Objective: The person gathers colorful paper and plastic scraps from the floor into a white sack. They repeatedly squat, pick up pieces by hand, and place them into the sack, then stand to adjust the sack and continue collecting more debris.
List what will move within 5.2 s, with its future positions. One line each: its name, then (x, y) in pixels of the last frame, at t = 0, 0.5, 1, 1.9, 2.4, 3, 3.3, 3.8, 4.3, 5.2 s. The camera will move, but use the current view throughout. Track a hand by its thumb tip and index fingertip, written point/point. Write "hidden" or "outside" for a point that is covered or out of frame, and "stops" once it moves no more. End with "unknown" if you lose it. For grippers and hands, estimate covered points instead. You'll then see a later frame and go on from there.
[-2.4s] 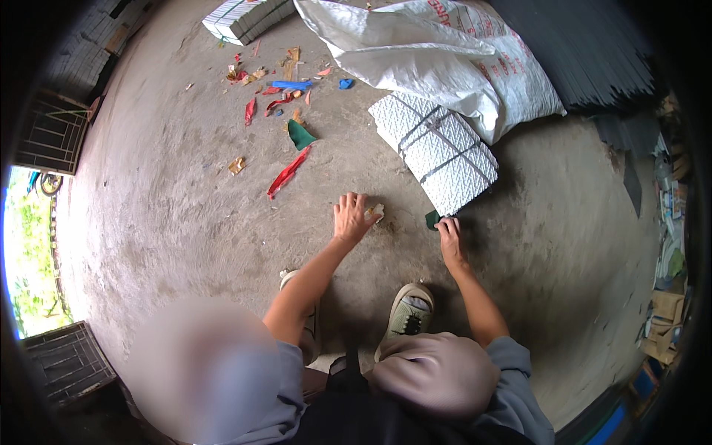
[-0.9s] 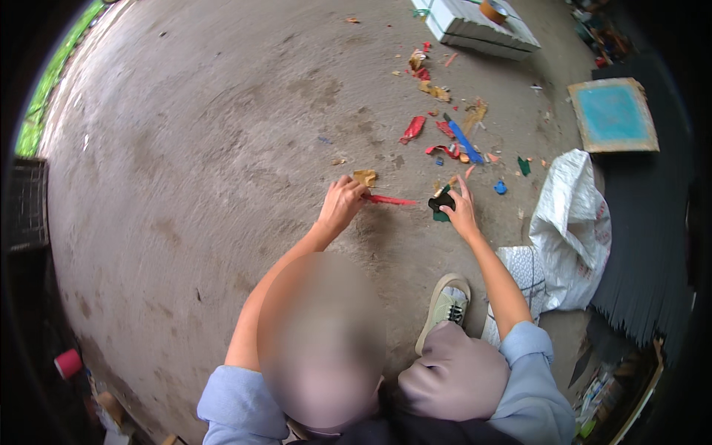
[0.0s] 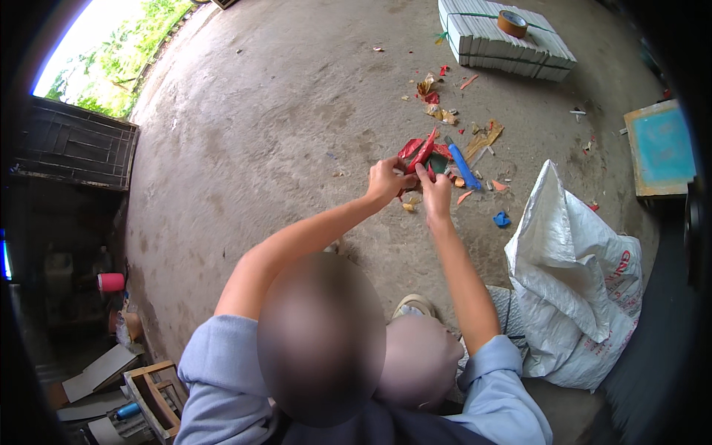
blue utility knife: (462, 165) (462, 165) (459, 163) (373, 115) (363, 118) stops
long red plastic strip: (424, 154) (477, 172) (477, 215) (462, 157) (481, 171) (480, 202) (470, 207) (454, 215) (456, 178) (426, 195)
dark green scrap: (437, 164) (491, 177) (481, 208) (465, 149) (461, 124) (463, 148) (425, 177) (428, 152) hidden hidden
bunch of colorful paper and tape scraps: (445, 122) (445, 122) (445, 122) (445, 122) (442, 134) (430, 168) (415, 189) (422, 170) (421, 152) (442, 155)
left hand: (416, 181)/(407, 171) (412, 215)/(418, 202) (446, 168)/(454, 160) (368, 128)/(367, 117) (440, 121)/(444, 102) (409, 182)/(427, 145) (403, 188)/(425, 160) (415, 167)/(419, 141) (417, 152)/(417, 132) (430, 156)/(433, 128)
right hand: (419, 168)/(422, 179) (475, 186)/(481, 194) (487, 219)/(488, 207) (471, 173)/(475, 157) (449, 143)/(466, 130) (453, 168)/(467, 156) (395, 220)/(428, 181) (427, 184)/(444, 152) (427, 161)/(426, 137) (432, 146)/(443, 144)

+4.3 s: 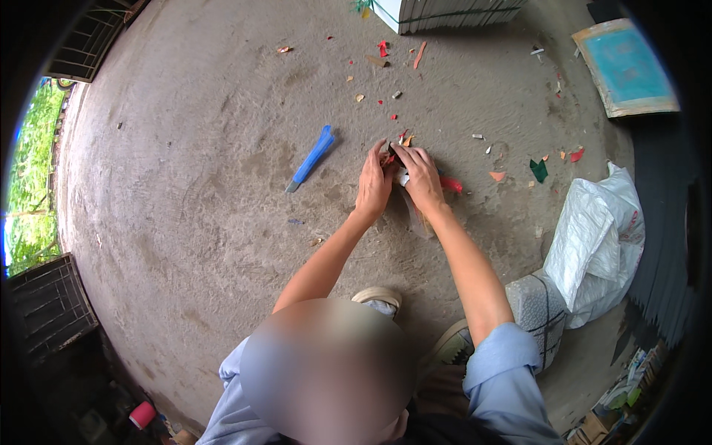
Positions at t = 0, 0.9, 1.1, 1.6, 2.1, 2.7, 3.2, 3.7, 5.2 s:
white woven sack with red print: (595, 245) (595, 245) (595, 245) (595, 245) (592, 248) hidden hidden hidden (135, 88)
long red plastic strip: (449, 184) (434, 228) (439, 230) (615, 298) (616, 275) hidden hidden hidden hidden
bunch of colorful paper and tape scraps: (396, 165) (436, 172) (441, 174) (650, 233) (654, 278) hidden hidden hidden hidden
left hand: (393, 168)/(384, 143) (425, 181)/(412, 139) (419, 185)/(406, 133) (557, 165)/(571, 135) (611, 230)/(602, 218) unknown
right hand: (407, 172)/(396, 145) (426, 170)/(430, 154) (434, 168)/(439, 151) (641, 229)/(651, 206) (654, 275)/(662, 276) unknown

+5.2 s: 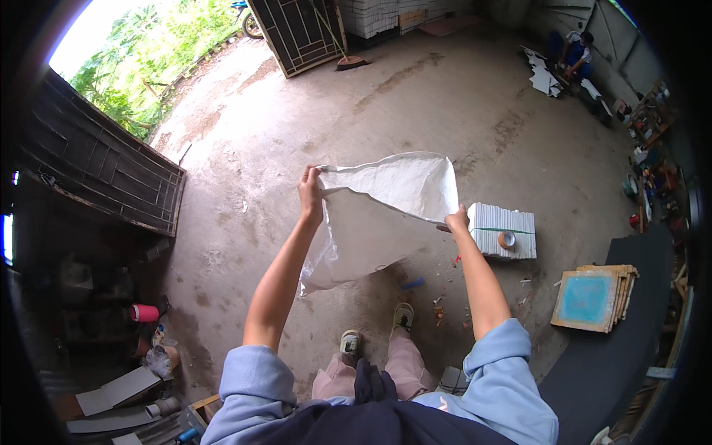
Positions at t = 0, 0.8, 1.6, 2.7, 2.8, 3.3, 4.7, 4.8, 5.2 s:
white woven sack with red print: (376, 217) (386, 203) (403, 250) stops
left hand: (314, 170)/(321, 172) (351, 220)/(344, 224) (402, 294)/(402, 290) (441, 324)/(442, 308) (439, 327)/(441, 311) (429, 323)/(435, 320) (476, 330)/(484, 324) stops
right hand: (442, 212)/(454, 201) (434, 223)/(440, 212) (465, 303)/(468, 294) (461, 315)/(464, 306) (460, 315)/(462, 305) (463, 326)/(464, 322) (484, 331)/(491, 325) (481, 332)/(490, 326) (476, 331)/(482, 323)

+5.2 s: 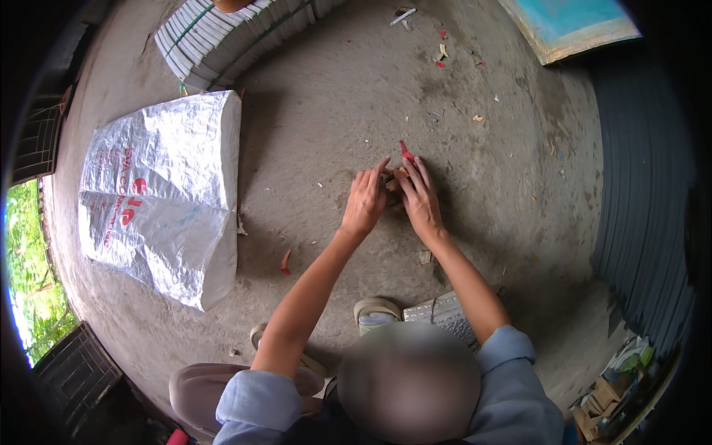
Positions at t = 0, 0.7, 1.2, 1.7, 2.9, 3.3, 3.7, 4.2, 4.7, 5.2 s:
white woven sack with red print: (165, 195) (165, 195) (155, 204) (153, 216) (120, 219) (134, 223) stops
blue utility knife: hidden hidden hidden hidden (202, 236) (202, 236) (229, 230) (209, 237) stops
small bunch of green, red and tan scraps: (398, 174) (370, 162) (235, 187) hidden hidden hidden hidden hidden hidden hidden
small bunch of white, red and orange scraps: hidden hidden hidden hidden (208, 120) (212, 118) (223, 115) (242, 128) (242, 212) (246, 221)
left hand: (382, 191)/(388, 159) (295, 210)/(287, 186) (173, 242)/(174, 239) (244, 261)/(232, 241) (158, 242)/(139, 241) (211, 242)/(185, 236) (229, 239)/(217, 230) (234, 182)/(224, 176) (221, 193)/(212, 187) (246, 170)/(240, 161)
right hand: (404, 191)/(398, 167) (378, 163)/(369, 150) (243, 186)/(240, 177) (286, 160)/(280, 158) (237, 161)/(232, 141) (218, 144)/(221, 111) (241, 118)/(227, 117) (262, 119)/(253, 116) (268, 199)/(256, 198) (265, 212)/(257, 205)

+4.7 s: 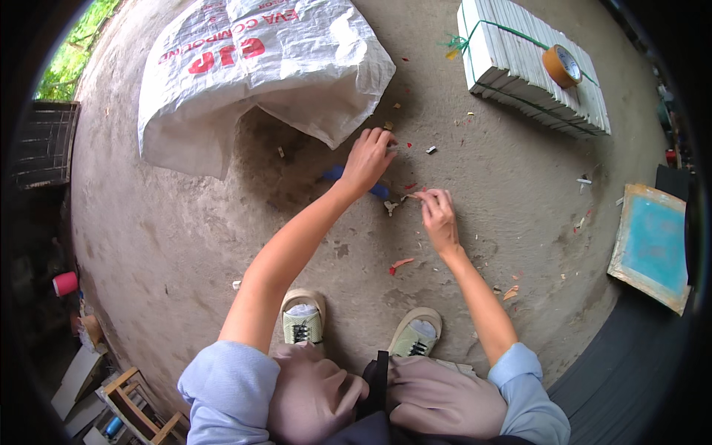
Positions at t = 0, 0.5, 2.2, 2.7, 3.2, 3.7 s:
small bunch of white, red and orange scraps: (413, 197) (400, 203) (438, 244) (430, 228) (419, 203) (369, 176)
left hand: (394, 154)/(394, 143) (426, 160)/(430, 150) (398, 261)/(400, 253) (417, 230)/(418, 222) (413, 209)/(411, 198) (344, 184)/(348, 161)
right hand: (426, 203)/(421, 193) (406, 206)/(407, 194) (445, 246)/(448, 242) (440, 233)/(443, 231) (418, 204)/(420, 191) (376, 172)/(379, 168)

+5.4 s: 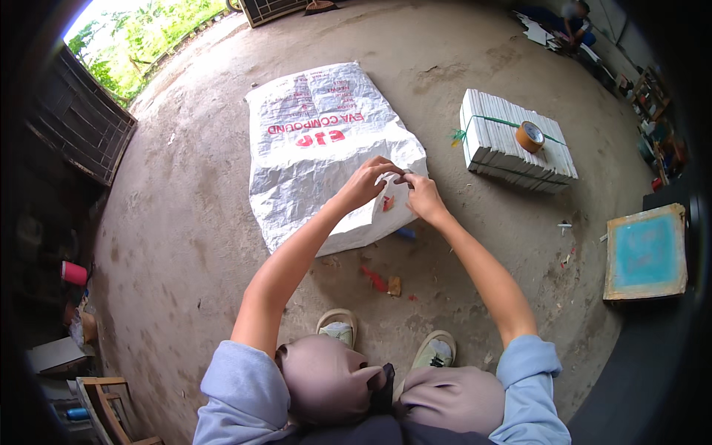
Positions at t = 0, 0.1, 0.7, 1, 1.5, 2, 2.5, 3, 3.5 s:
white woven sack with red print: (332, 156) (333, 158) (337, 179) (337, 179) (336, 182) (331, 189) (330, 192) (326, 181) (322, 159)
left hand: (385, 184)/(399, 173) (386, 189)/(399, 175) (370, 281)/(381, 273) (369, 280)/(372, 272) (347, 249)/(342, 245) (305, 290)/(298, 282) (310, 282)/(303, 281) (305, 276)/(295, 280) (278, 261)/(266, 254)
right hand: (407, 189)/(399, 179) (407, 189)/(399, 181) (409, 263)/(400, 253) (402, 282)/(399, 274) (398, 220)/(407, 223) (385, 252)/(391, 248) (418, 224)/(417, 222) (434, 224)/(442, 218) (455, 198)/(458, 188)

